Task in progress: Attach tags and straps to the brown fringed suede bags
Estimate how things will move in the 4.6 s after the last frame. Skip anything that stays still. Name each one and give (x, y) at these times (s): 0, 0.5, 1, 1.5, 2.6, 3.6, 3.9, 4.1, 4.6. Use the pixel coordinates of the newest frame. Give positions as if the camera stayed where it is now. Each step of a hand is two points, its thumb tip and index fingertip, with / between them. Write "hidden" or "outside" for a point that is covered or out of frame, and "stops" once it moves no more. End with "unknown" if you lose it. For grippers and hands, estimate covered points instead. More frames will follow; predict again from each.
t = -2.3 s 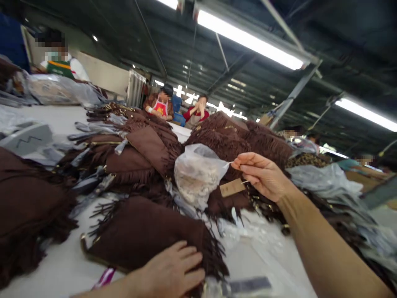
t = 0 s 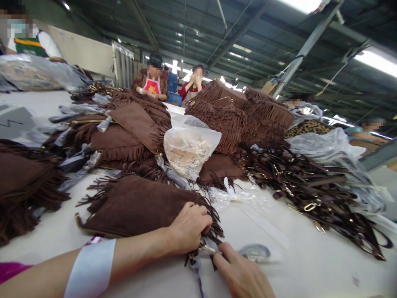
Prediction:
plastic-wrapped wrist strap: (251, 252) (258, 250) (252, 255) (235, 229) (244, 252) stops
left hand: (199, 232)/(205, 235) (206, 260)/(198, 244) (200, 260)/(197, 247) (198, 255)/(199, 253) (196, 259)/(194, 256) (191, 261)/(188, 256) (191, 259)/(189, 256) (190, 258)/(189, 255) (193, 251)/(189, 256)
right hand: (228, 257)/(219, 265) (248, 263)/(228, 258) (214, 251)/(211, 260) (219, 241)/(213, 246) (210, 256)/(209, 269) (202, 255)/(200, 264) stops

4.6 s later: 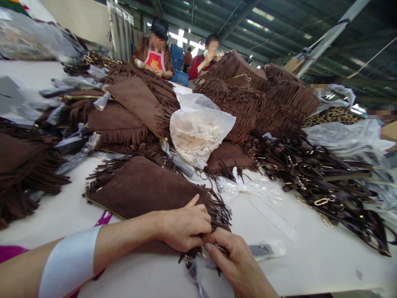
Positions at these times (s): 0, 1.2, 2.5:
brown paper hang tag: hidden (230, 268) (238, 252)
left hand: (201, 242)/(197, 247) (208, 232)/(205, 233) (214, 214)/(210, 205)
right hand: (208, 245)/(204, 254) (211, 225)/(213, 230) (251, 235)/(223, 229)

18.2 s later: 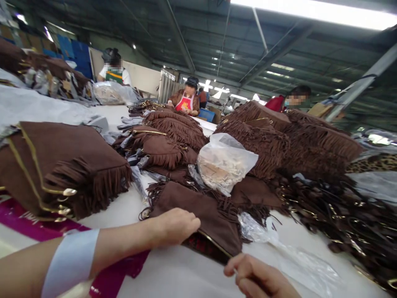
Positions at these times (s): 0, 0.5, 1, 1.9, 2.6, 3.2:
brown fringed suede bag: (195, 217) (203, 223) (203, 220) (202, 219) (205, 217) (208, 218)
wrist strap with gold clasp: hidden (227, 283) (203, 278) (202, 239) (183, 228) (183, 230)
left hand: (191, 230)/(191, 232) (207, 199)/(204, 199) (200, 197)/(194, 201) (170, 223)/(182, 216) (173, 216)/(183, 211) (175, 210)/(177, 216)

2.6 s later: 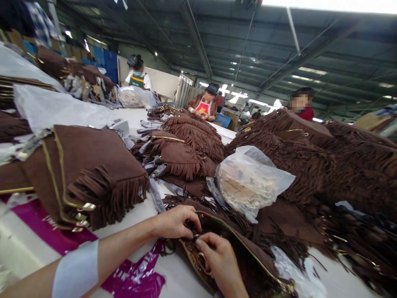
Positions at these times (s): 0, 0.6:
left hand: (191, 239)/(202, 235) (193, 232)/(195, 240)
right hand: (196, 239)/(196, 248) (195, 235)/(205, 245)

